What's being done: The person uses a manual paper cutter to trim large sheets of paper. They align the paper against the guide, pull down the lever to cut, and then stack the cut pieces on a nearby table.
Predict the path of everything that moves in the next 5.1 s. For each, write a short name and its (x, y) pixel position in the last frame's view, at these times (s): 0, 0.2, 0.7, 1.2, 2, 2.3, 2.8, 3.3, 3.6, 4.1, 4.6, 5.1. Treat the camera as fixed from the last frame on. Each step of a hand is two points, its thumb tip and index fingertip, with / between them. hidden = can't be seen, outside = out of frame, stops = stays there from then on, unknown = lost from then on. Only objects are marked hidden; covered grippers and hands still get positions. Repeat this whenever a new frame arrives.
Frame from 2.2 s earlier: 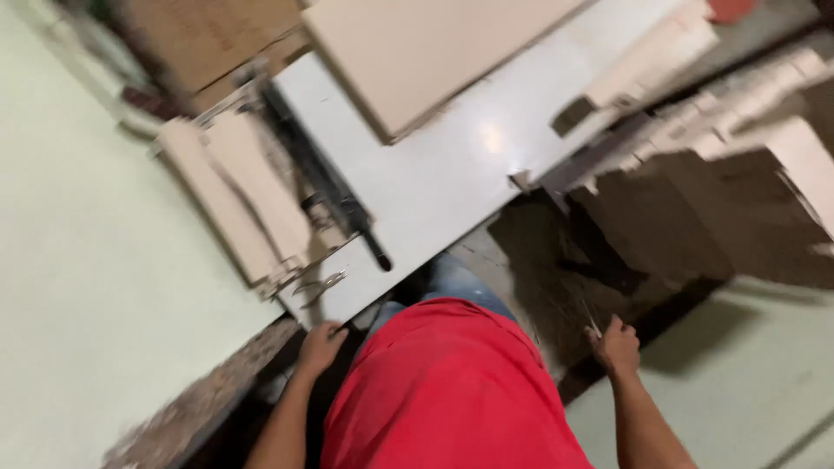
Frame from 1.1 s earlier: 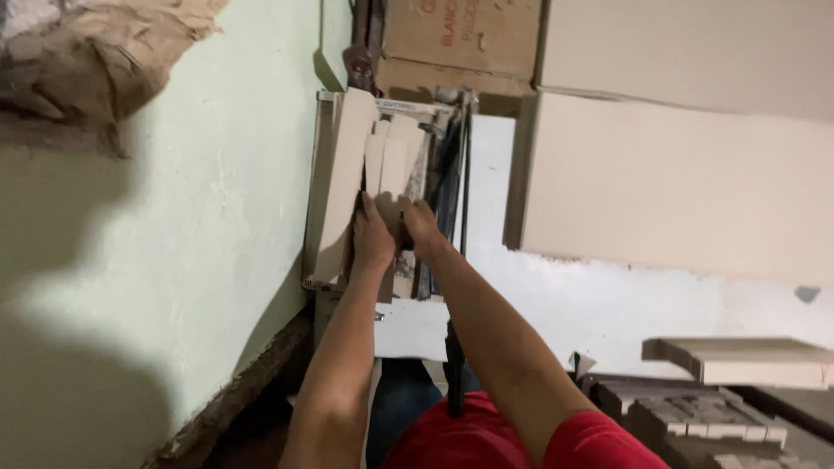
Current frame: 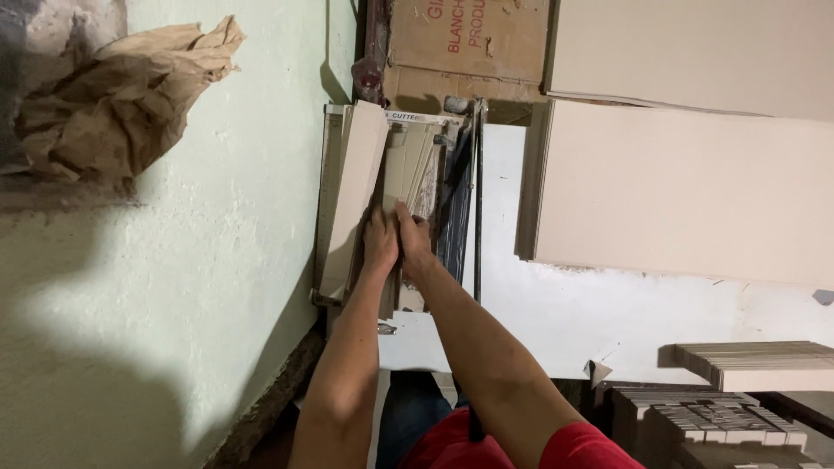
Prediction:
bundle of cut paper strips: (404, 203) (403, 205) (403, 210) (419, 205) (366, 202) (378, 224) (376, 294) (368, 322) (447, 296) (571, 330) (539, 316) (544, 319)
left hand: (389, 210)/(379, 207) (389, 211)/(379, 209) (385, 204)/(383, 208) (405, 188)/(399, 189) (360, 184)/(340, 197) (373, 216)/(351, 228) (375, 299)/(353, 297) (366, 377)/(391, 351) outside/(507, 423) (604, 400)/(608, 339) (567, 358)/(590, 315) (595, 366)/(580, 307)
right hand: (396, 201)/(414, 221) (392, 205)/(414, 222) (393, 208)/(419, 209) (414, 176)/(446, 167) (360, 186)/(378, 197) (372, 209)/(390, 225) (376, 288)/(397, 293) (364, 444)/(411, 355) outside/(583, 444) (629, 413)/(632, 381) (600, 407)/(601, 379) (570, 357)/(615, 332)

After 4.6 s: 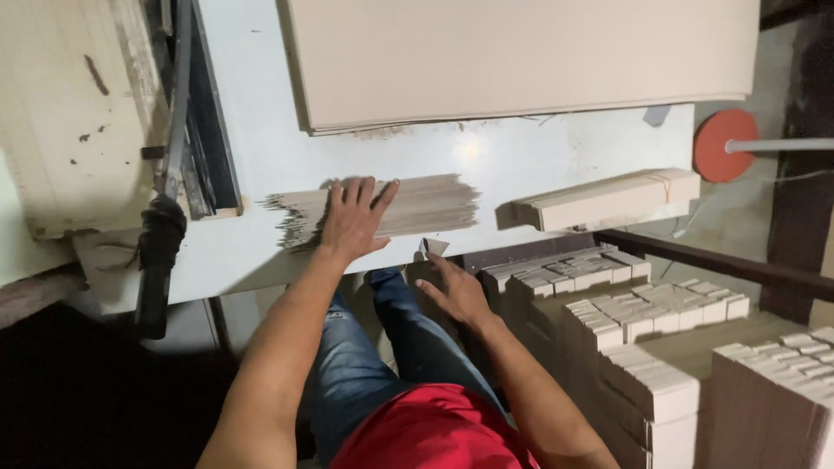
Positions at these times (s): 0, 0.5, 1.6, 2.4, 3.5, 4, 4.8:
bundle of cut paper strips: (378, 210) (368, 204) (373, 207) (429, 203) (402, 243) (440, 244) (368, 198)
left hand: (387, 240)/(396, 184) (402, 238)/(377, 175) (404, 246)/(391, 199) (410, 258)/(399, 165) (416, 295)/(383, 194) (410, 262)/(429, 213) (365, 270)/(378, 230)
right hand: (420, 283)/(428, 255) (364, 232)/(389, 184) (413, 235)/(416, 173) (431, 274)/(483, 208) (359, 342)/(511, 233) (515, 219)/(524, 153) (418, 235)/(398, 170)

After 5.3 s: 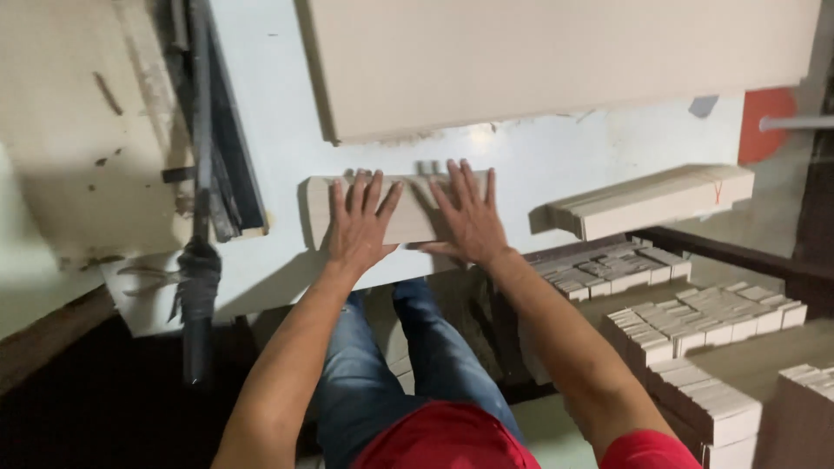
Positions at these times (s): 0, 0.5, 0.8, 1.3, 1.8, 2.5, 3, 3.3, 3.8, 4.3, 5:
bundle of cut paper strips: (407, 210) (411, 207) (415, 205) (474, 234) (445, 257) (404, 213) (423, 257) (481, 326) outside outside outside
left hand: (397, 246)/(402, 185) (400, 245)/(406, 179) (401, 237)/(416, 174) (438, 292)/(430, 203) (433, 269)/(420, 199) (399, 238)/(385, 189) (433, 304)/(383, 240) (474, 393)/(450, 297) outside outside outside
right hand: (421, 252)/(427, 182) (444, 244)/(442, 176) (451, 239)/(459, 173) (549, 308)/(615, 146) (449, 319)/(487, 204) (465, 332)/(482, 275) (485, 368)/(499, 333) (489, 396)/(510, 354) outside outside outside

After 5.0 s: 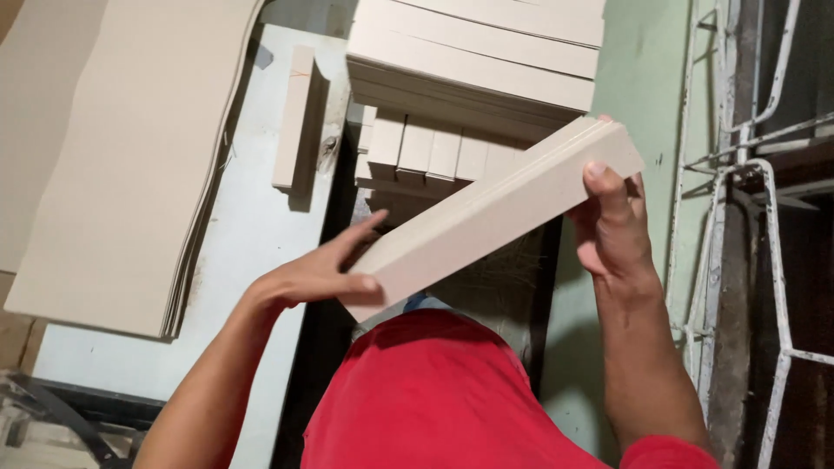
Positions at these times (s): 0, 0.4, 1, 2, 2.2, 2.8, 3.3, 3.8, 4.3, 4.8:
bundle of cut paper strips: (489, 218) (474, 221) (362, 235) (454, 159) (469, 138) (468, 137) (470, 129) (466, 118) stops
left hand: (383, 288)/(386, 210) (418, 313)/(420, 199) (341, 262)/(351, 270) (274, 141)/(280, 123) (286, 90)/(333, 91) (357, 104)/(356, 116) (363, 96)/(357, 103) (359, 74)/(343, 69) (357, 63)/(347, 51) (332, 71)/(330, 70)
right hand: (593, 155)/(592, 131) (529, 196)/(563, 108) (607, 271)/(491, 222) (599, 203)/(573, 174) (600, 168)/(571, 158) (573, 140)/(552, 136) (576, 134)/(578, 131) (573, 128)/(578, 128) (568, 127)/(586, 139) (606, 136)/(597, 151)

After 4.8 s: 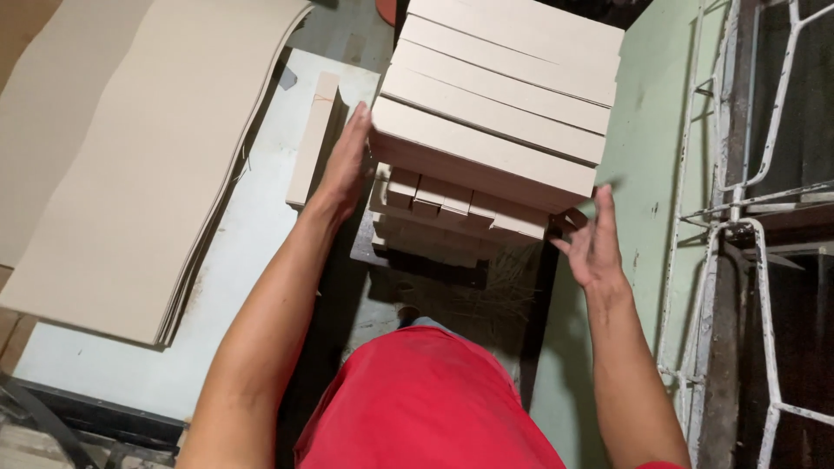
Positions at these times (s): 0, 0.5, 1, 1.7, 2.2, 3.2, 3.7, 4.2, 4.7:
left hand: (366, 106)/(360, 103) (326, 377)/(328, 375) (326, 417)/(327, 425) outside outside outside (65, 373)/(72, 367) (164, 311)/(176, 323) (98, 310)/(92, 327)
right hand: (613, 186)/(601, 198) (494, 377)/(491, 376) (445, 404)/(452, 415) outside outside/(242, 461) (314, 358)/(322, 352) (232, 312)/(242, 291) (125, 239)/(169, 237) (146, 224)/(134, 191)

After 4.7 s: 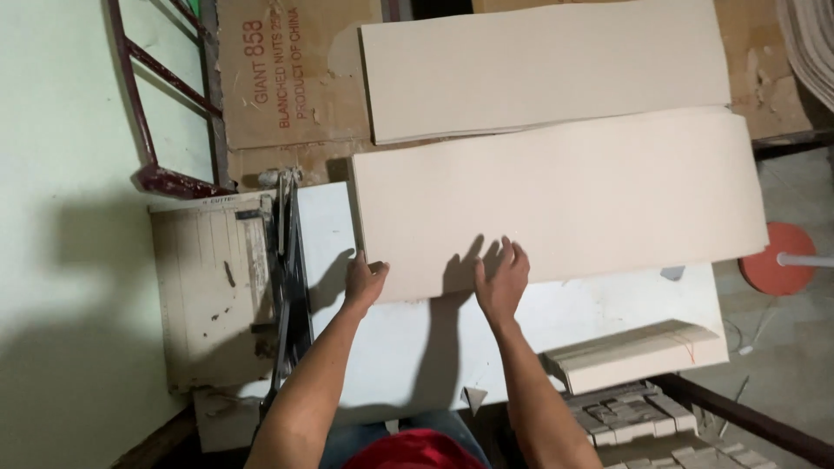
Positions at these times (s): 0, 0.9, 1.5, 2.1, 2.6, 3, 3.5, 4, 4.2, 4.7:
large beige paper sheets: (545, 68) (538, 75) (537, 71) (553, 68) (477, 57) (537, 105) (562, 188) (563, 189) (558, 191) (549, 197)
left hand: (385, 265)/(363, 253) (396, 125)/(373, 128) (394, 80)/(375, 90) (410, 55)/(392, 56) (459, 64)/(448, 83) (361, 171)/(352, 155) (385, 258)/(370, 255) (380, 264)/(363, 252) (379, 265)/(364, 254) (399, 288)/(368, 272)
right hand: (479, 261)/(506, 238) (442, 231)/(471, 209) (443, 226)/(472, 205) (445, 226)/(473, 204) (685, 69)/(659, 46) unknown

